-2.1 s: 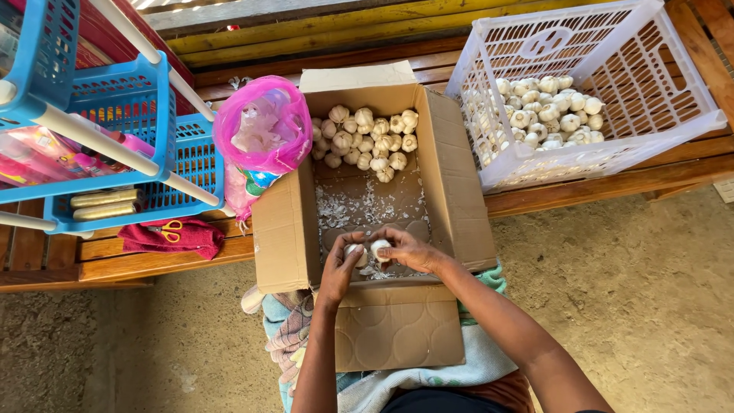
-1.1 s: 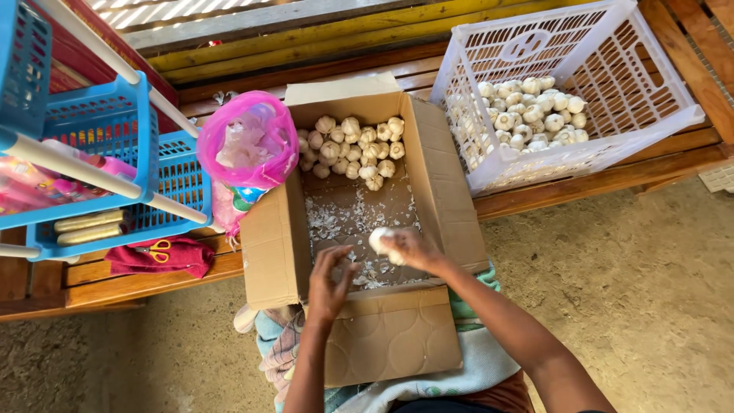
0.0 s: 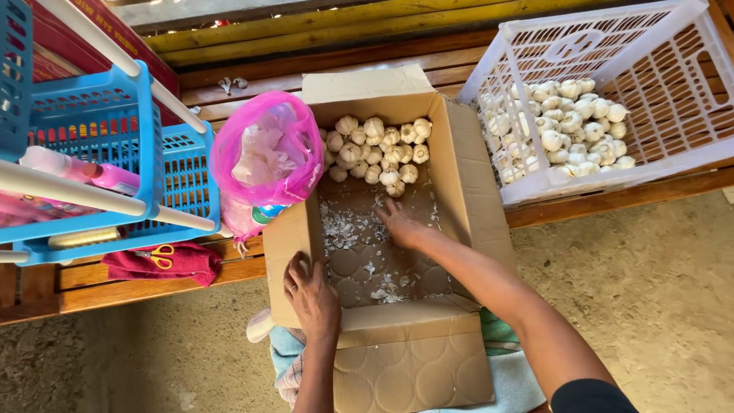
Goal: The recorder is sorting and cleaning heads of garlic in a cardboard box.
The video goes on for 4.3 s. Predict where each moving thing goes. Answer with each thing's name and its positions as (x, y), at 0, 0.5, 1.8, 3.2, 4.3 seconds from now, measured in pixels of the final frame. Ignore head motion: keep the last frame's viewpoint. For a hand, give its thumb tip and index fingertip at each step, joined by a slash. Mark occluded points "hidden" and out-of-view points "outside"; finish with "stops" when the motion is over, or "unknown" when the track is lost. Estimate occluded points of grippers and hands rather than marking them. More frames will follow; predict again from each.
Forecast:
left hand: (322, 282)/(323, 261) (324, 283)/(328, 261) (329, 280)/(333, 264) (331, 280)/(330, 266) (338, 276)/(336, 264)
right hand: (404, 233)/(374, 204) (377, 229)/(368, 210) (333, 246)/(325, 213) (267, 167)/(257, 161) (378, 273)/(369, 257)

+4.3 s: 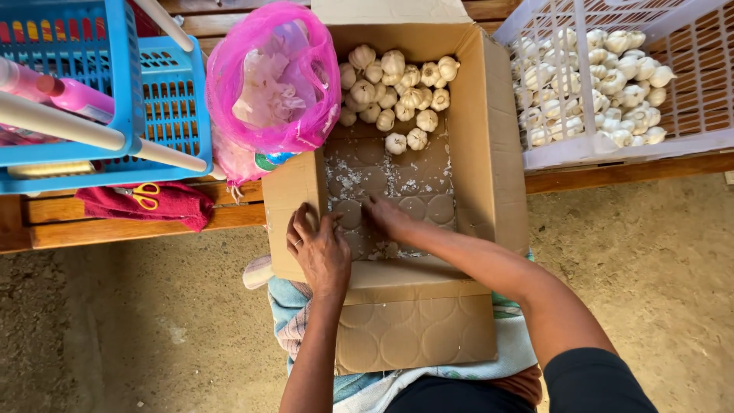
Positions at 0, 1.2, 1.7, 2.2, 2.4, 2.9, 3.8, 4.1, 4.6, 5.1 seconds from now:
handful of garlic skins: (388, 249) hidden (379, 247) (371, 208) (326, 150) (269, 110) hidden hidden hidden hidden
right hand: (376, 229)/(367, 210) (371, 262)/(358, 264) (384, 257)/(384, 258) (373, 209)/(366, 206) (331, 152)/(323, 150) (261, 109)/(273, 105) (266, 151)/(235, 105) (383, 319)/(353, 321) (378, 297)/(374, 243) (376, 210)/(382, 193)

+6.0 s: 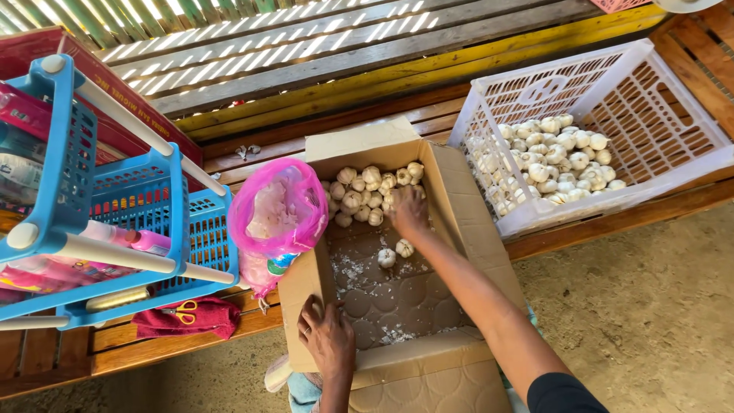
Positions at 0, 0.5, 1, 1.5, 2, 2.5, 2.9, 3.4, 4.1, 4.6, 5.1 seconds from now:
pile of garlic heads: (372, 197) (379, 194) (376, 210) (379, 218) (382, 218) (394, 278) (394, 280) (396, 281) (387, 285) stops
left hand: (341, 319)/(337, 306) (343, 318)/(340, 305) (343, 319)/(339, 307) (342, 315)/(341, 298) (344, 317)/(340, 302) (341, 320)/(338, 304) (338, 316)/(339, 307) (343, 319)/(341, 303) (340, 321)/(342, 306) (334, 308)/(329, 294) (333, 306)/(331, 296)
right hand: (386, 213)/(394, 192) (340, 208)/(335, 174) (377, 233)/(364, 211) (341, 215)/(327, 195) (336, 227)/(325, 208) (363, 271)/(365, 250) (368, 200)/(371, 172) (372, 241)/(367, 226) (339, 214)/(329, 201) (370, 229)/(369, 211) (413, 290)/(407, 278)

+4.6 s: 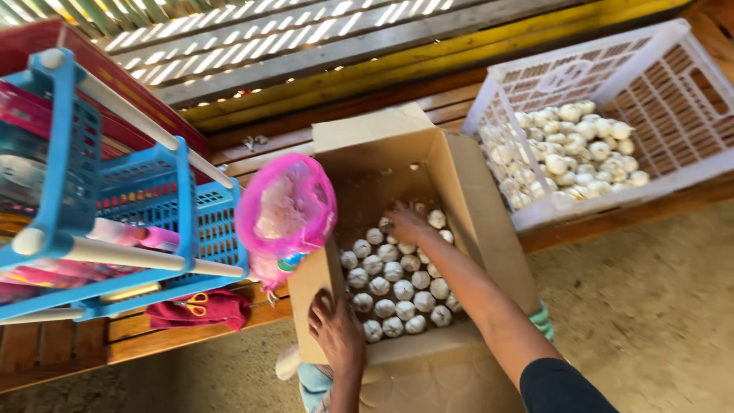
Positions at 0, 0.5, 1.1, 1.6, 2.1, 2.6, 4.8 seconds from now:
left hand: (350, 313)/(346, 299) (350, 312)/(348, 301) (345, 318)/(339, 283) (349, 311)/(345, 288) (359, 311)/(350, 289) (362, 311)/(352, 290) unknown
right hand: (386, 231)/(385, 213) (431, 295)/(424, 282) (448, 297)/(438, 290) (448, 287)/(443, 282) (419, 255)/(416, 248) (407, 176)/(404, 165) (400, 317)/(399, 309)

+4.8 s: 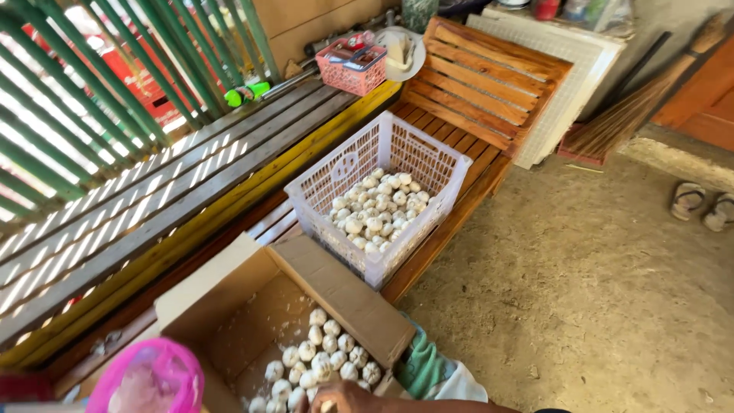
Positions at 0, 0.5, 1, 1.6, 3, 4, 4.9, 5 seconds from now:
white garlic head: (327, 405) (339, 386) (317, 412) (314, 410) (322, 401) (333, 391) hidden hidden
right hand: outside/(317, 409) (335, 400)/(328, 387) (312, 412)/(311, 400) (314, 337)/(317, 315) outside/(314, 392) (337, 393)/(328, 378) (333, 288)/(325, 282) (316, 323)/(305, 321)

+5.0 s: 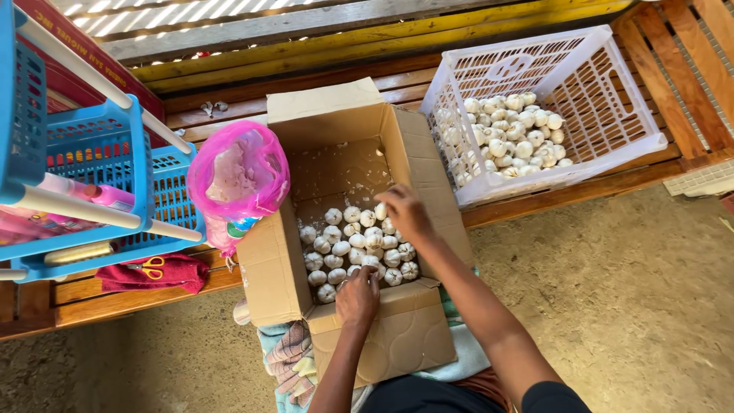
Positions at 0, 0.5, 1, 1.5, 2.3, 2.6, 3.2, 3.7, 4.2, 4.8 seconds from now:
white garlic head: (390, 198) (391, 200) (378, 256) (377, 254) (378, 259) (376, 262) (377, 266) stops
left hand: (375, 275)/(371, 272) (377, 270)/(375, 267) (371, 266)/(366, 254) (373, 267)/(365, 257) (374, 269)/(363, 253) (380, 272)/(366, 253) (383, 277)/(369, 256) (380, 274)/(370, 254) (369, 269)/(368, 255) (359, 267)/(365, 254)
right hand: (389, 202)/(381, 195) (384, 222)/(377, 205) (379, 271)/(378, 244) (379, 267)/(377, 242) (388, 261)/(383, 249) (383, 264)/(380, 250) (385, 259)/(383, 259) (379, 264)/(385, 259) (381, 264)/(383, 271) (390, 258)/(388, 262)

